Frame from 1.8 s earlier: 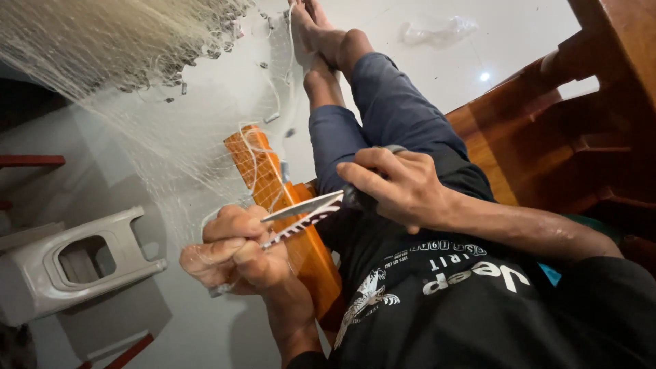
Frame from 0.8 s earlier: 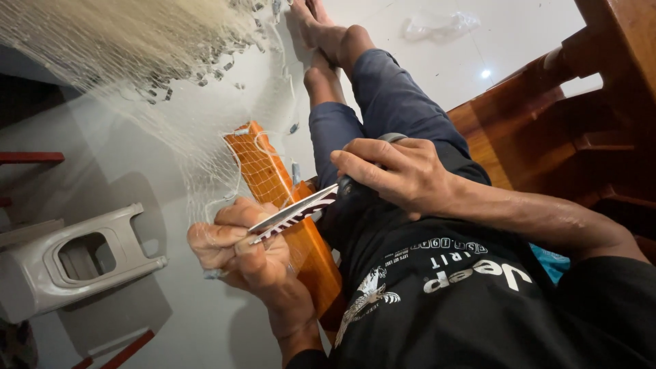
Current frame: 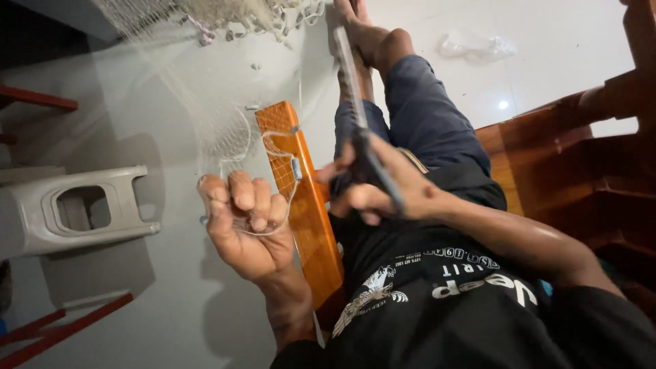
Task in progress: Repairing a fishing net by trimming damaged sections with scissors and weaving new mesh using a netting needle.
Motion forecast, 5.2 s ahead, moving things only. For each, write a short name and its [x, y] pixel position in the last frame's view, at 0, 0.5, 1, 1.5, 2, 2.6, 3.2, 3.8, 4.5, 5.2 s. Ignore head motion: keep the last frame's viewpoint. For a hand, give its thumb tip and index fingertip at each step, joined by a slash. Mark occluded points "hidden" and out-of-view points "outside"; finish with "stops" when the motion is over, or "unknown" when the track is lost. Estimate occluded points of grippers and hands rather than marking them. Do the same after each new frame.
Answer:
black-handled scissors with striped blades: [361, 138] [367, 77] [371, 98] [369, 109] [366, 118] [427, 183] [391, 259] [364, 248] [357, 251] [356, 250]
pale mesh fishing net with weights: [210, 97] [225, 94] [208, 118] [209, 132] [219, 147] [217, 111] [208, 114] [216, 116] [229, 111] [227, 109]
left hand: [217, 205]/[221, 211] [291, 209]/[269, 194] [269, 227]/[259, 228] [261, 245]/[252, 245] [289, 307]/[283, 303] [313, 243]/[304, 239] [275, 245]/[279, 222] [291, 235]/[284, 213] [295, 234]/[285, 214] [298, 235]/[288, 211]
right hand: [347, 203]/[342, 160] [348, 166]/[341, 158] [343, 178]/[345, 120] [341, 179]/[345, 129] [339, 189]/[346, 133] [388, 213]/[398, 176] [456, 320]/[360, 282] [413, 311]/[335, 269] [390, 312]/[329, 270] [403, 315]/[332, 272]

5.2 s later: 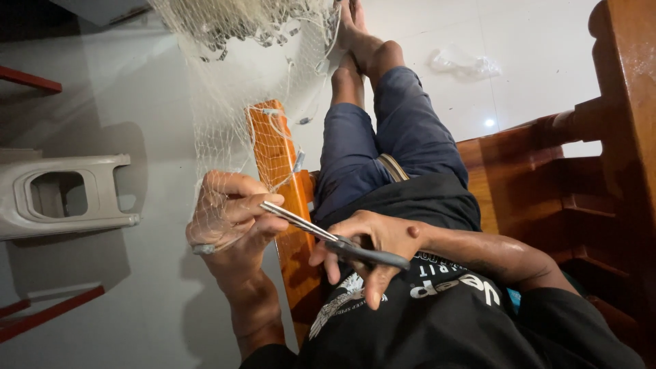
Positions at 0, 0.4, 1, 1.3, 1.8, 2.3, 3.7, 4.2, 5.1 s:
black-handled scissors with striped blades: [338, 243] [338, 243] [337, 243] [371, 225] [357, 221] [342, 241] [323, 249] [354, 216] [541, 173]
pale mesh fishing net with weights: [226, 97] [222, 98] [211, 100] [189, 104] [184, 117] [173, 126] [119, 160] [125, 156] [161, 154]
left hand: [284, 222]/[276, 199] [284, 222]/[278, 198] [283, 221]/[272, 196] [226, 215]/[217, 210] [242, 228]/[216, 218] [232, 227]/[203, 207] [179, 243]/[166, 215] [183, 240]/[174, 212] [125, 271]/[82, 245]
right hand: [378, 305]/[314, 263] [381, 305]/[315, 263] [364, 306]/[314, 261] [371, 297]/[332, 240] [344, 290]/[311, 236] [331, 301]/[300, 251] [313, 312]/[281, 268] [335, 259]/[331, 224] [530, 206]/[545, 185]

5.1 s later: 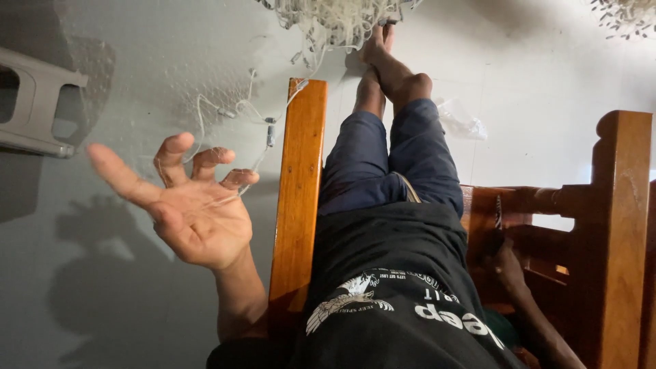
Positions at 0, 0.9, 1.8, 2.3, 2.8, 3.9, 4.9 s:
black-handled scissors with striped blades: [497, 232] hidden hidden [548, 249] stops
pale mesh fishing net with weights: [236, 87] outside outside outside outside outside outside
blue netting needle: hidden hidden hidden hidden outside outside [630, 5]
left hand: [158, 201]/[98, 156] [308, 98]/[326, 102] outside outside [545, 60]/[583, 32] [502, 67]/[515, 46] [521, 109]/[496, 100]
right hand: [487, 257]/[503, 243] [438, 52]/[396, 48] [502, 66]/[429, 67] unknown

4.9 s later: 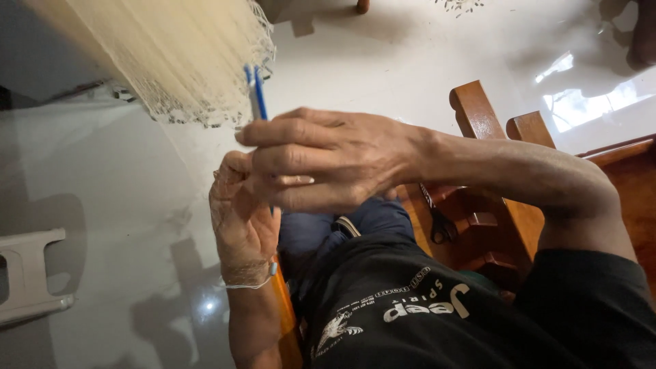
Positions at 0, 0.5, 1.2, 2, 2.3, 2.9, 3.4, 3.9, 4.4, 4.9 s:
pale mesh fishing net with weights: [195, 113] [189, 123] [196, 114] [169, 107] [174, 105] [181, 117] [198, 114] [199, 112] [209, 106] [215, 103]
blue netting needle: [263, 133] [285, 215] [345, 249] [371, 217] [311, 174] [328, 221] [312, 258] [307, 262] [305, 296] [324, 306]
left hand: [253, 183]/[258, 175] [239, 199]/[271, 173] [271, 203]/[276, 184] [263, 187]/[253, 186] [260, 182]/[256, 186] [272, 201]/[272, 205] [255, 230]/[254, 206] [260, 213]/[263, 210] [255, 195]/[262, 197] [259, 185]/[265, 188]
right hand: [255, 187]/[259, 181] [311, 227]/[289, 256] [354, 281]/[347, 270] [362, 223]/[373, 209] [281, 204]/[284, 167] [290, 224]/[282, 215] [352, 264]/[270, 242] [327, 265]/[269, 248] [273, 285]/[271, 270] [306, 276]/[282, 278]

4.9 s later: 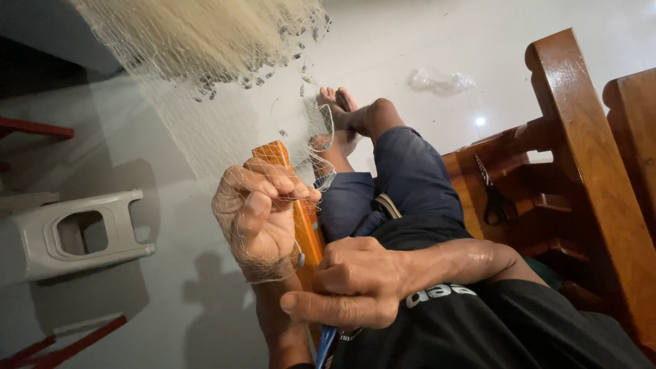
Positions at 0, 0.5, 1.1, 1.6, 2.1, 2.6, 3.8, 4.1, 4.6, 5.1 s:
pale mesh fishing net with weights: [210, 108] [222, 99] [175, 125] [182, 127] [171, 143] [150, 147] [128, 141] [120, 119] [128, 106] [155, 110]
blue netting needle: [328, 330] [342, 322] [298, 192] [298, 187] [279, 206] [253, 225] [211, 199] [206, 200] [196, 252] [283, 246]
left hand: [263, 195]/[271, 196] [273, 191]/[280, 192] [264, 228]/[262, 234] [263, 230]/[265, 228] [265, 249]/[265, 248] [242, 252]/[252, 243] [217, 199]/[229, 174] [185, 248]/[168, 240] [204, 184]/[198, 175] [211, 202]/[207, 193]
right hand: [312, 296]/[286, 297] [342, 308]/[299, 296] [355, 232]/[296, 180] [345, 212]/[287, 179] [346, 218]/[276, 196] [265, 219]/[242, 209] [175, 241]/[181, 249] [202, 201]/[200, 190] [260, 353]/[210, 317] [254, 337]/[232, 348]

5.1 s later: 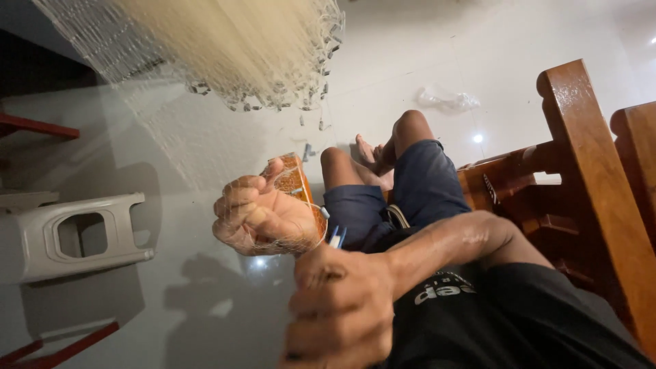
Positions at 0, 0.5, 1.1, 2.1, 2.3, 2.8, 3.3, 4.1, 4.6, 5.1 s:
pale mesh fishing net with weights: [205, 123] [199, 127] [215, 126] [229, 122] [230, 123] [243, 119] [255, 120] [265, 140] [279, 159] [271, 167]
blue netting needle: [330, 261] [309, 231] [323, 229] [345, 235] [333, 221] [374, 238] [375, 284] [423, 316] [463, 346] [451, 339]
left hand: [251, 214]/[247, 204] [280, 235]/[256, 219] [284, 227]/[272, 219] [305, 230]/[290, 214] [315, 235]/[299, 213] [309, 208]/[311, 211] [310, 207]/[305, 210] [319, 216]/[314, 230] [340, 245]/[332, 239] [349, 257]/[340, 254]
right hand: [307, 352]/[282, 363] [297, 239]/[294, 199] [309, 235]/[293, 190] [327, 235]/[316, 202] [330, 238]/[333, 195] [414, 257]/[383, 270] [402, 335]/[410, 344] [494, 317]/[425, 328] [466, 362]/[477, 365] [466, 341]/[440, 339]

